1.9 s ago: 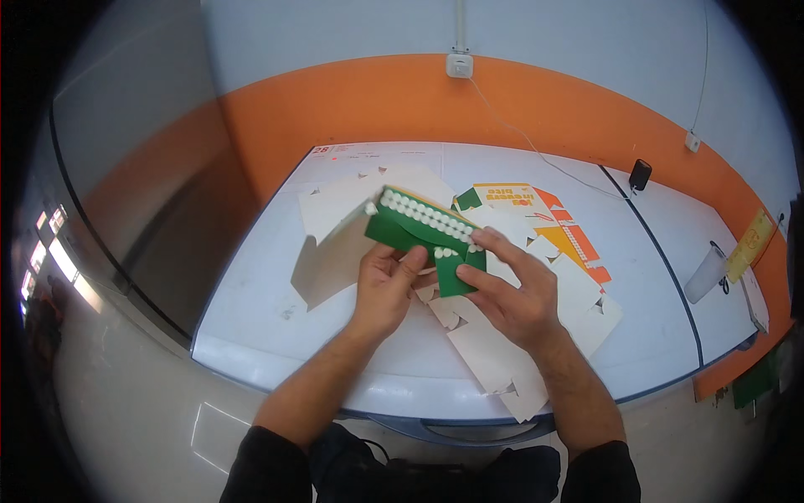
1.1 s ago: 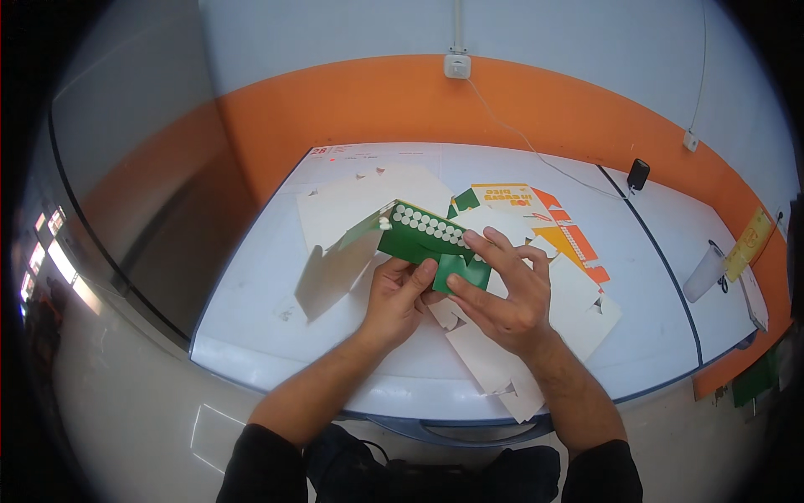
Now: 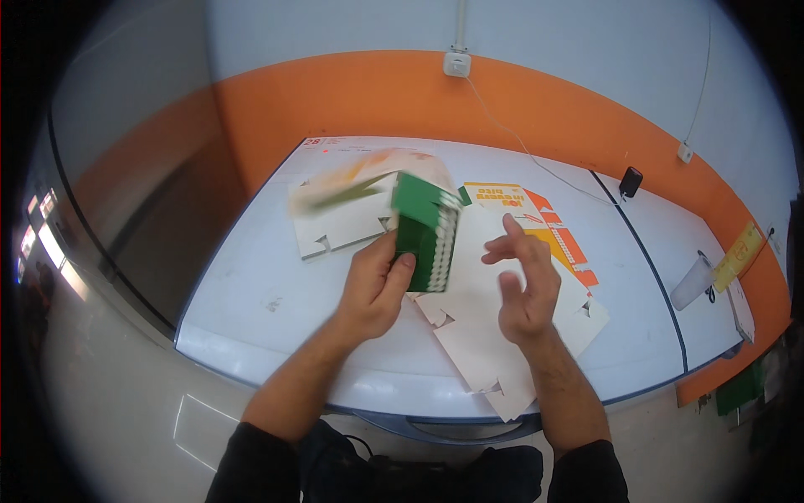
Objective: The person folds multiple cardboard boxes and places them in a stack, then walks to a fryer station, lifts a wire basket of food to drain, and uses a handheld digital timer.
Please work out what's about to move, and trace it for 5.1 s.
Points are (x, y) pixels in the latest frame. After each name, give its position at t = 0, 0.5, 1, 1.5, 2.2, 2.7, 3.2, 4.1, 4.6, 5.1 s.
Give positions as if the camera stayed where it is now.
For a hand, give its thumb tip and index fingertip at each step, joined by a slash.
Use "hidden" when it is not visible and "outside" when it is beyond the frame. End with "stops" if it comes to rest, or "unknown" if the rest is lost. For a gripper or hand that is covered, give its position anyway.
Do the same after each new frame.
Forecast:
yellow, green and orange cardboard box: (402, 216) (429, 242) (419, 243) (425, 238) (413, 232) (414, 207) (322, 264) (272, 315) (249, 316) (239, 317)
yellow, green and orange cardboard box: (500, 308) (500, 308) (500, 308) (500, 308) (500, 308) (500, 308) (500, 308) (496, 303) (502, 296) (595, 250)
left hand: (404, 251)/(414, 238) (425, 289)/(427, 287) (432, 292)/(432, 284) (439, 289)/(436, 274) (437, 272)/(435, 253) (367, 240)/(317, 206) (262, 236)/(269, 223) (207, 305)/(215, 284) (226, 314)/(199, 298) (230, 321)/(171, 298)
right hand: (482, 273)/(503, 220) (466, 275)/(469, 237) (465, 271)/(461, 240) (473, 263)/(466, 247) (454, 281)/(446, 247) (446, 272)/(465, 230) (355, 364)/(360, 305) (516, 382)/(515, 371) (557, 350)/(557, 344) (645, 316)/(643, 308)

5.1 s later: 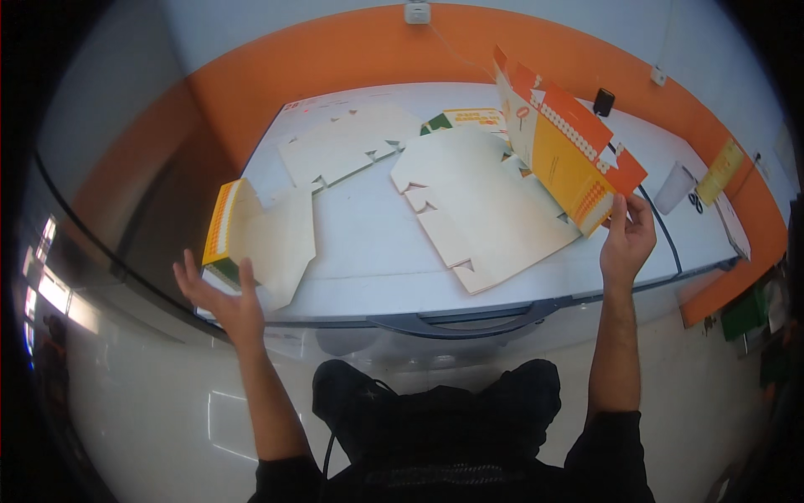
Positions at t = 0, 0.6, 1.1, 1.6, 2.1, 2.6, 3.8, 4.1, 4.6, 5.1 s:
yellow, green and orange cardboard box: (563, 145) (656, 160) (484, 229) (428, 232) (399, 242) (394, 245) (422, 219) (417, 204) (416, 207) (429, 210)
left hand: (245, 260)/(188, 252) (457, 312)/(458, 271) (437, 293)/(447, 291) (446, 273)/(437, 280) (447, 273)/(447, 269) (446, 275)/(448, 268) (425, 228)/(426, 200) (434, 241)/(434, 212) (427, 224)/(440, 220) (446, 249)/(456, 238)
right hand: (620, 197)/(618, 193) (679, 182)/(680, 171) (522, 306)/(520, 306) (520, 278)/(518, 265) (485, 265)/(466, 250) (475, 264)/(452, 258) (469, 298)/(457, 277) (464, 286)/(451, 261) (461, 297)/(452, 274) (472, 264)/(492, 214)

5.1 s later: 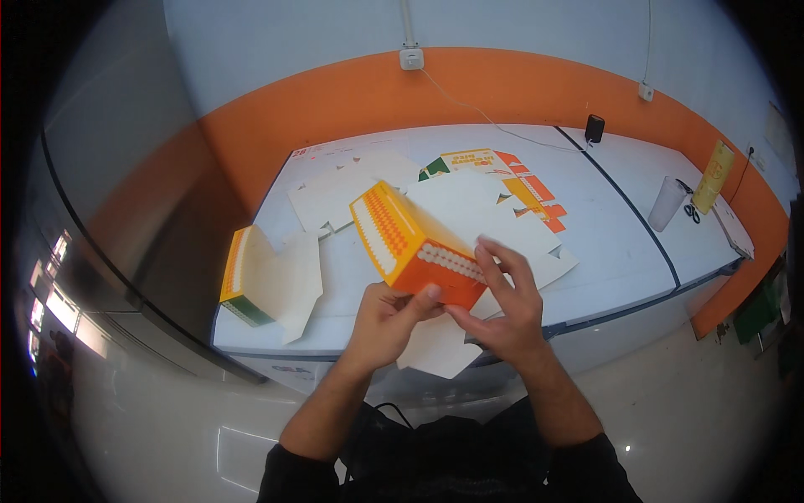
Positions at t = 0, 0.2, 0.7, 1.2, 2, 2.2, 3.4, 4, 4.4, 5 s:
yellow, green and orange cardboard box: (417, 254) (412, 234) (444, 257) (419, 259) (408, 267) (415, 264) (439, 260) (434, 255) (463, 259) (481, 261)
left hand: (435, 287)/(445, 277) (422, 282)/(440, 262) (480, 326)/(482, 266) (403, 253)/(413, 229) (419, 270)/(417, 240) (430, 277)/(423, 247) (423, 277)/(444, 272) (433, 272)/(430, 244) (458, 287)/(466, 275) (476, 308)/(482, 285)
right hand: (462, 299)/(473, 254) (454, 314)/(483, 266) (518, 279)/(547, 244) (470, 331)/(473, 319) (501, 314)/(511, 280) (469, 320)/(466, 299) (464, 315)/(472, 281) (447, 318)/(466, 279) (486, 286)/(488, 250) (499, 293)/(504, 262)

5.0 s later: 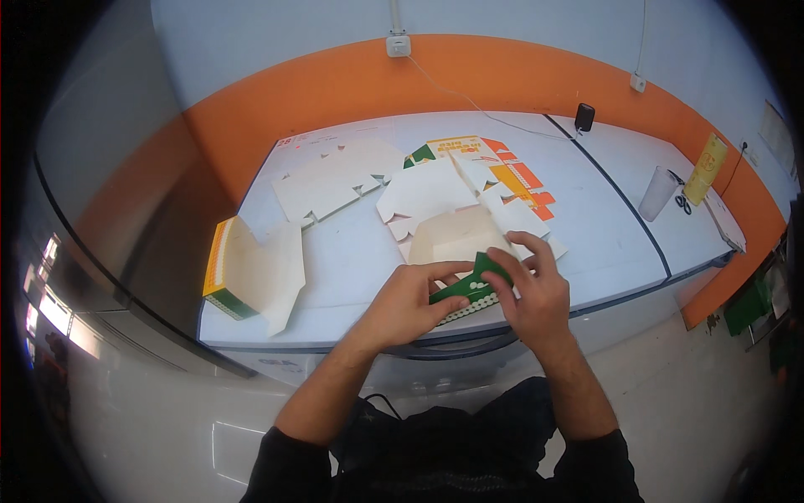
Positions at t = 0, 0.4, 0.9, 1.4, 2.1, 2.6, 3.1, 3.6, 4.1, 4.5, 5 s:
yellow, green and orange cardboard box: (465, 249) (459, 251) (464, 255) (455, 248) (313, 228) (287, 269) (280, 282) (303, 262) (296, 270) (308, 272) (299, 270)
left hand: (461, 297)/(466, 273) (453, 298)/(467, 258) (471, 307)/(486, 261) (453, 299)/(447, 261) (310, 257)/(263, 216) (207, 256)/(198, 242) (251, 287)/(217, 263) (247, 295)/(226, 271) (268, 312)/(238, 288) (255, 299)/(242, 286) (253, 305)/(241, 287)
right hand: (484, 282)/(489, 250) (488, 288)/(497, 278) (492, 282)/(498, 275) (484, 314)/(489, 292) (408, 350)/(423, 326) (287, 281)/(283, 265) (279, 333)/(266, 279) (285, 310)/(281, 294) (292, 325)/(290, 316) (312, 221)/(318, 202) (290, 228)/(283, 213)

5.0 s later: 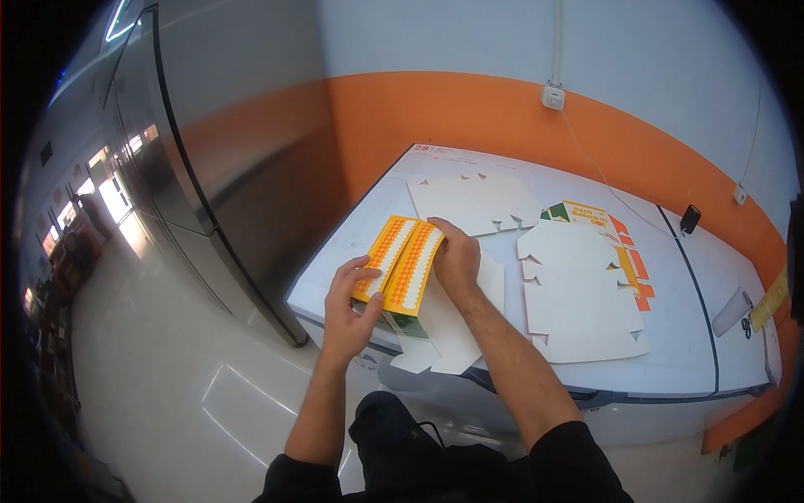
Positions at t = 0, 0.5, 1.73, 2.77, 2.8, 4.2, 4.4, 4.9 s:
yellow, green and orange cardboard box: (383, 264) (381, 265) (381, 253) (376, 250) (376, 249) (374, 251) (383, 252) (372, 278)
left hand: (382, 298)/(376, 276) (398, 302)/(381, 273) (393, 311)/(379, 259) (388, 306)/(378, 263) (388, 305)/(377, 263) (379, 300)/(367, 267) (389, 302)/(374, 266) (334, 296)/(348, 268)
right hand: (435, 237)/(432, 220) (436, 302)/(430, 285) (412, 321)/(419, 318) (404, 304)/(409, 303) (404, 299)/(408, 299) (391, 297)/(403, 312) (394, 298)/(399, 302) (413, 351)/(406, 341)

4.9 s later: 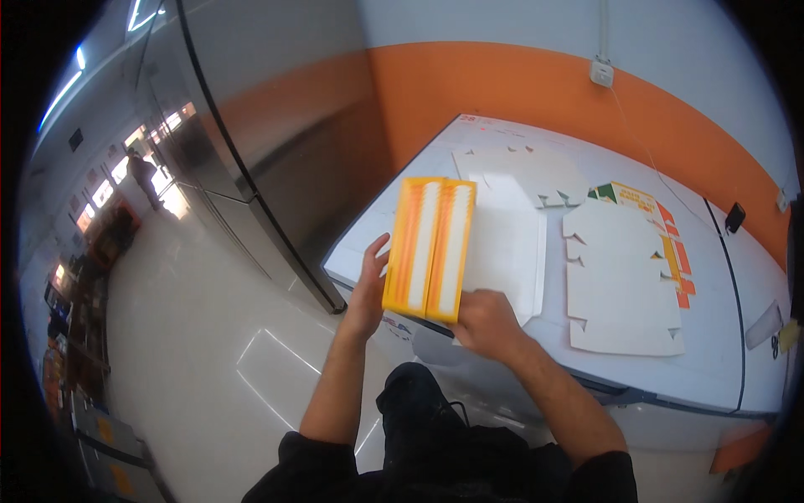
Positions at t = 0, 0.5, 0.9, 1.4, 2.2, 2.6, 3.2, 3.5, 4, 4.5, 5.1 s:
yellow, green and orange cardboard box: (413, 248) (402, 263) (404, 233) (403, 233) (395, 230) (401, 227) (384, 239) (389, 238) (390, 233) (392, 230) (372, 217)
yellow, green and orange cardboard box: (462, 251) (473, 247) (445, 247) (442, 252) (431, 250) (440, 247) (416, 270) (419, 270) (420, 264) (421, 261) (413, 246)
left hand: (370, 262)/(387, 235) (408, 339)/(397, 254) (397, 218)/(413, 228) (402, 218)/(412, 236) (390, 210)/(407, 228) (395, 207)/(411, 231) (381, 229)/(395, 238) (387, 231)/(394, 242) (389, 220)/(399, 237) (392, 219)/(401, 236) (301, 237)/(307, 227)
right hand: (448, 325)/(441, 314) (473, 361)/(458, 312) (455, 328)/(457, 282) (415, 305)/(415, 281) (451, 248)/(457, 229) (418, 302)/(419, 288) (461, 233)/(472, 217) (461, 224)/(461, 217) (459, 220)/(462, 218) (458, 221)/(464, 216) (580, 361)/(596, 323)

